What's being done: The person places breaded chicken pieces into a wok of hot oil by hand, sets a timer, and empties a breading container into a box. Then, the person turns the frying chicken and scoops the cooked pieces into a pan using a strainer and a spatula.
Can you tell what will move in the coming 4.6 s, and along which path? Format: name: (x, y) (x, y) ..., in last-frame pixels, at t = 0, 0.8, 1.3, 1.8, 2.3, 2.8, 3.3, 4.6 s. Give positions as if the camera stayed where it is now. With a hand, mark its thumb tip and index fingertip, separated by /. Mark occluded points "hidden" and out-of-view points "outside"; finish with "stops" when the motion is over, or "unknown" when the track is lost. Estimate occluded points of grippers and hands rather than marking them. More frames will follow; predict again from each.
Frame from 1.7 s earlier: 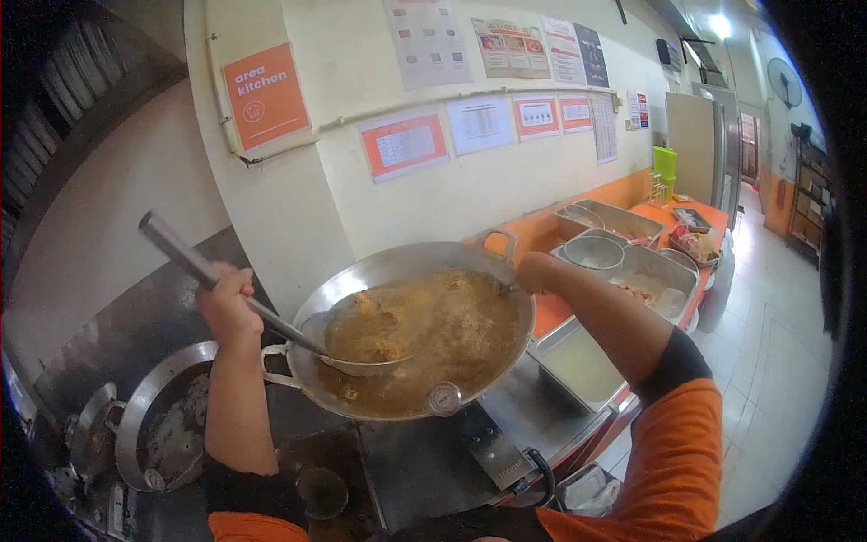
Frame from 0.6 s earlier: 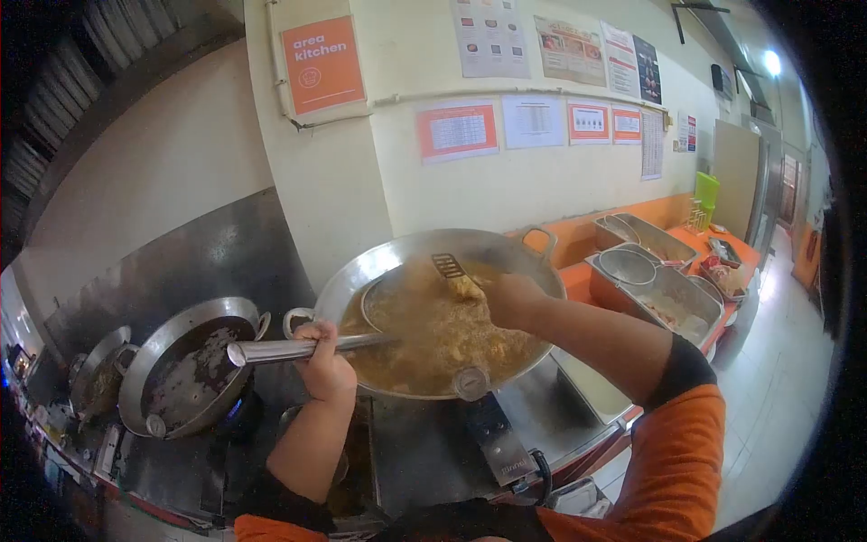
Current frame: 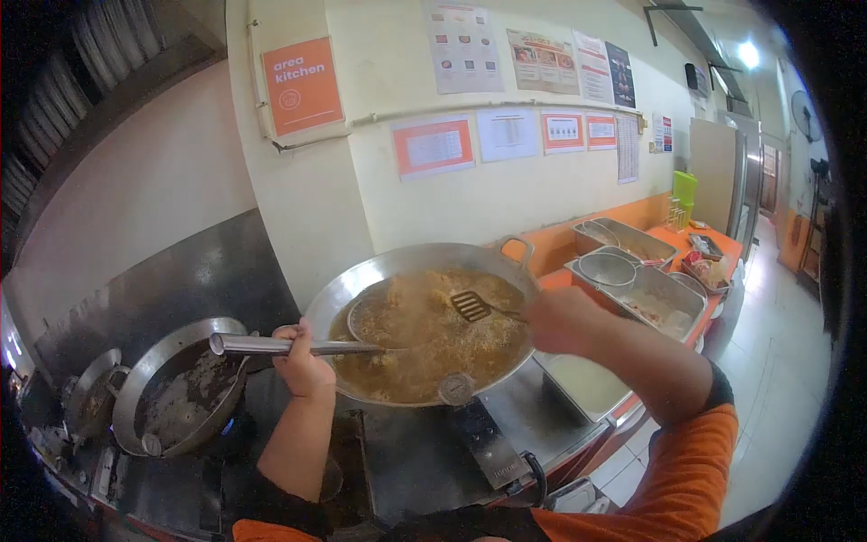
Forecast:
long-handled metal strainer: (368, 348) (366, 357) (364, 366) (357, 373) (350, 374) (352, 371) stops
slotted metal spatula: (482, 309) (481, 286) (461, 279) (431, 287) (439, 297) (408, 289) (450, 289) (470, 265)
batch of fried chicken pieces: (409, 306) (419, 302) (416, 307) (397, 311) (391, 313) (395, 314) (404, 307) (395, 298)
left hand: (304, 326)/(298, 341) (288, 342)/(285, 356) (276, 358)/(274, 373) (300, 381)/(295, 388) (299, 383)/(293, 389) (287, 377)/(286, 383) (291, 377)/(288, 383) (290, 392)/(285, 401)
right hand: (538, 329)/(543, 327) (518, 316)/(519, 313) (492, 303)/(492, 301) (470, 316)/(471, 312) (471, 318)/(466, 312) (457, 312)/(449, 302) (491, 293)/(493, 285) (508, 254)/(511, 252)

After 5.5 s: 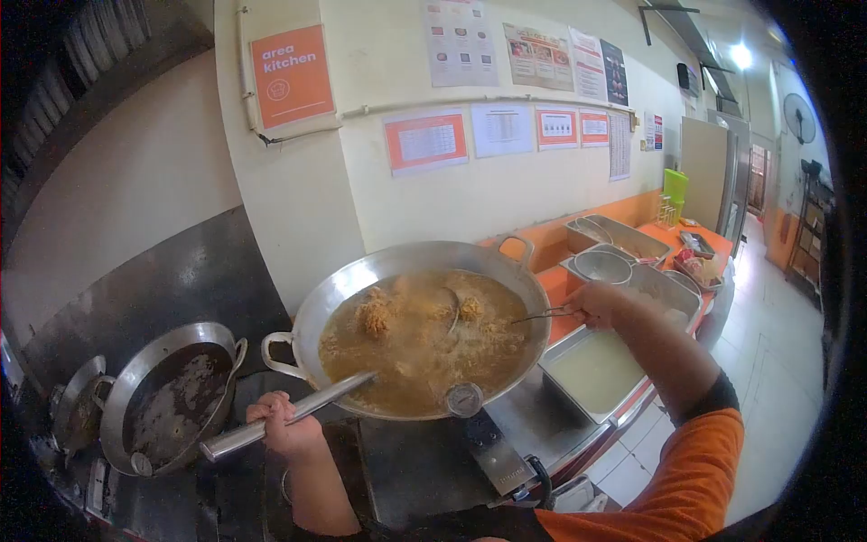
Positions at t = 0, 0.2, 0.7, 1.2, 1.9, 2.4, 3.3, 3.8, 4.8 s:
long-handled metal strainer: (360, 379) (363, 379) (334, 381) (343, 387) (350, 385) (349, 386) (350, 378) (338, 344) (304, 341)
slotted metal spatula: (531, 317) (529, 322) (519, 320) (508, 300) (513, 325) (486, 316) (460, 267) (496, 259) (468, 350)
batch of fried chicken pieces: (393, 314) (389, 315) (363, 314) (365, 320) (371, 318) (376, 320) (385, 311) (386, 293) (347, 290)
left hand: (276, 407)/(270, 415) (292, 403)/(283, 412) (260, 413)/(252, 419) (275, 421)/(266, 426) (295, 413)/(282, 421) (284, 418)/(275, 423) (258, 414)/(252, 422) (214, 379)/(208, 388) (154, 382)/(150, 392)
right hand: (571, 319)/(572, 317) (560, 330)/(560, 328) (544, 323)/(546, 325) (555, 308)/(558, 309) (557, 338)/(556, 335) (528, 330)/(527, 330) (500, 287)/(500, 284) (535, 275)/(543, 276) (496, 346)/(497, 350)

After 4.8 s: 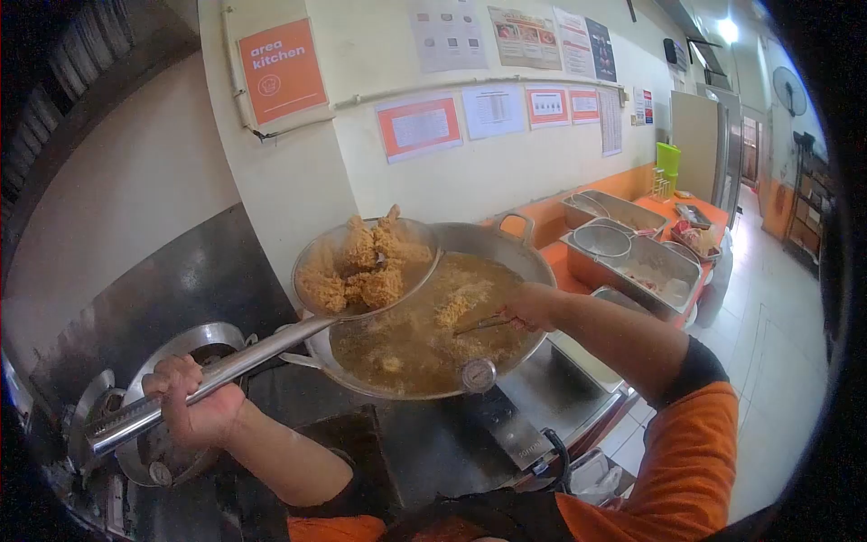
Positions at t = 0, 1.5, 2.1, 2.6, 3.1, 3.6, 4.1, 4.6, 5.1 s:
long-handled metal strainer: (322, 322) (305, 334) (300, 337) (301, 350) (325, 355) (313, 351) (344, 354) (378, 364) (318, 458)
slotted metal spatula: (480, 325) (477, 339) (486, 334) (477, 257) (494, 233) (519, 278) (550, 274) (561, 271) (560, 255)
batch of fried chicken pieces: (363, 268) (344, 280) (331, 289) (331, 301) (368, 302) (362, 292) (400, 289) (439, 299) (370, 355)
fried chicken piece: (451, 312) (407, 370) (418, 332) (410, 263) hidden hidden hidden hidden hidden
left hand: (171, 379)/(168, 392) (167, 386)/(160, 393) (181, 373)/(174, 385) (203, 373)/(197, 388) (193, 387)/(184, 394) (157, 396)/(156, 413) (181, 394)/(171, 406) (205, 412)/(198, 430) unknown
right hand: (506, 319)/(508, 324) (527, 327)/(511, 327) (567, 319)/(555, 322) (554, 244)/(568, 248) (541, 247)/(547, 249) (576, 275)/(578, 273) (608, 279)/(608, 278) (616, 276)/(621, 270) (628, 257)/(617, 252)

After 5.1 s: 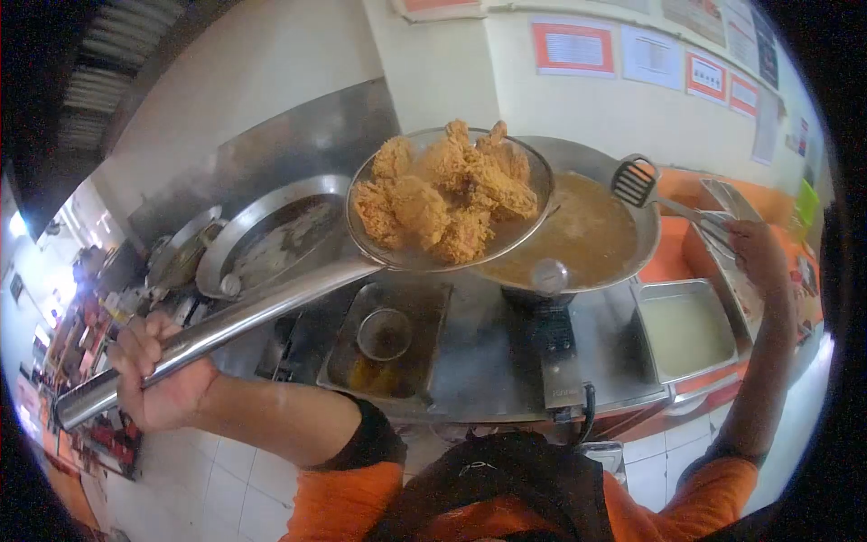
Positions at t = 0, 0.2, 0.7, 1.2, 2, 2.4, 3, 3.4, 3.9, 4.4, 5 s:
long-handled metal strainer: (363, 267) (298, 313) (183, 433) (297, 404) (357, 392) (348, 387) (338, 386) stops
slotted metal spatula: (667, 203) (660, 204) (616, 215) (616, 202) (548, 219) (520, 218) (508, 246) (504, 252) (534, 232) (554, 257) (501, 234)
batch of fried chicken pieces: (444, 192) (373, 233) (184, 394) (307, 361) (381, 324) (375, 319) (367, 325) stops
fried chicken piece: hidden hidden hidden hidden (539, 193) (481, 207) (461, 248) (449, 246) (484, 247) (479, 243) (449, 232)
left hand: (129, 372)/(131, 376) (110, 426)/(111, 430) (140, 458)/(139, 457) (263, 442)/(265, 438) (305, 471)/(298, 463) (284, 471)/(278, 468) (280, 465)/(270, 461) (275, 460)/(264, 455) stops
right hand: (729, 240)/(721, 230) (733, 250)/(727, 241) (727, 272)/(726, 268) (728, 272)/(723, 269) (572, 231)/(576, 228) (554, 225)/(546, 221) (568, 241)/(558, 237) (570, 244)/(563, 243) (605, 243)/(596, 236) (609, 244)/(600, 246) (573, 249)/(560, 246)

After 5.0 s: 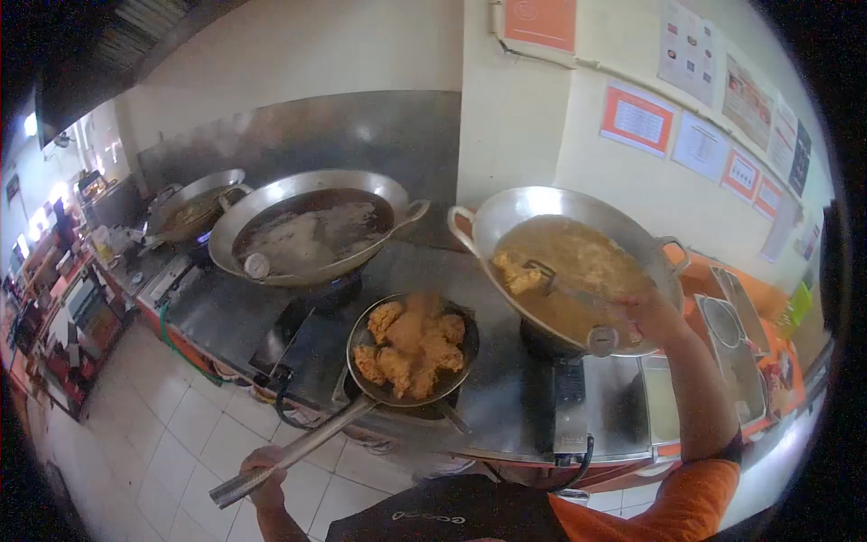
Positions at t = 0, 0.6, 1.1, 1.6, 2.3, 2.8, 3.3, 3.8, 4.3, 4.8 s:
long-handled metal strainer: (364, 402) (361, 403) (365, 401) (357, 405) (346, 409) (362, 408) (370, 408) (374, 407) (367, 406) (367, 404)
slotted metal spatula: (566, 287) (554, 281) (571, 291) (520, 280) (419, 335) (538, 270) (657, 285) (596, 267) (598, 272) (600, 303)
batch of fried chicken pieces: (410, 347) (408, 346) (411, 348) (404, 351) (387, 359) (413, 351) (422, 347) (427, 344) (420, 344) (419, 345)
fried chicken piece: (518, 272) (509, 270) (517, 266) (449, 249) (364, 334) hidden hidden hidden hidden hidden
fried chicken piece: hidden hidden hidden hidden hidden hidden hidden (585, 248) (556, 267) (533, 284)
right hand: (626, 316)/(615, 311) (611, 301)/(604, 294) (632, 303)/(624, 301) (600, 293)/(587, 293) (472, 373)/(465, 355) (600, 306)/(590, 292) (668, 293)/(671, 291) (622, 281)/(621, 279) (636, 284)/(632, 283) (644, 309)/(635, 306)

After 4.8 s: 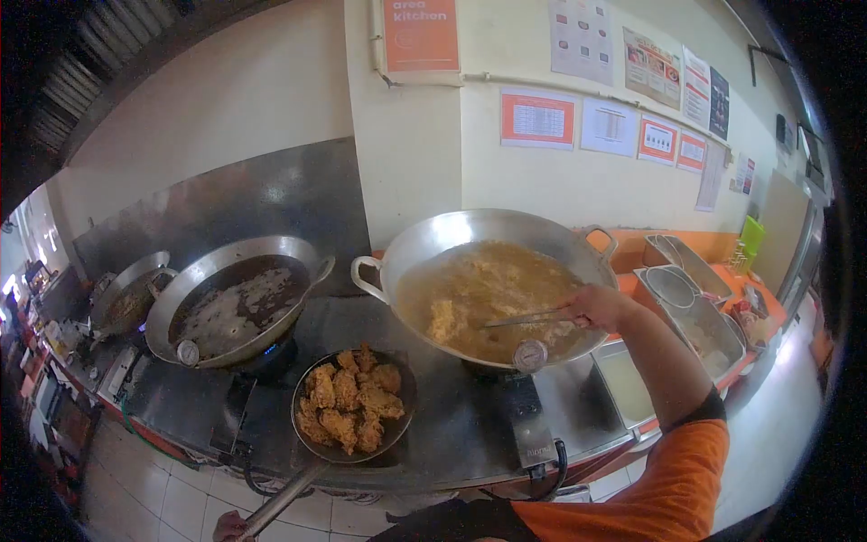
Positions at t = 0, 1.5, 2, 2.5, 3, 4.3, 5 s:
slotted metal spatula: (518, 321) (517, 303) (488, 314) (472, 315) (468, 319) (385, 381) (571, 300)
batch of fried chicken pieces: (351, 401) (348, 408) (346, 406) (345, 407) (341, 412) (333, 417) (349, 410)
fried chicken piece: (443, 320) (457, 293) (429, 302) (415, 306) (392, 305) hidden hidden
right hand: (567, 314)/(557, 313) (569, 308)/(566, 307) (532, 320)/(524, 316) (523, 328)/(513, 323) (535, 315)/(525, 314) (444, 399)/(429, 382) (594, 301)/(597, 302)

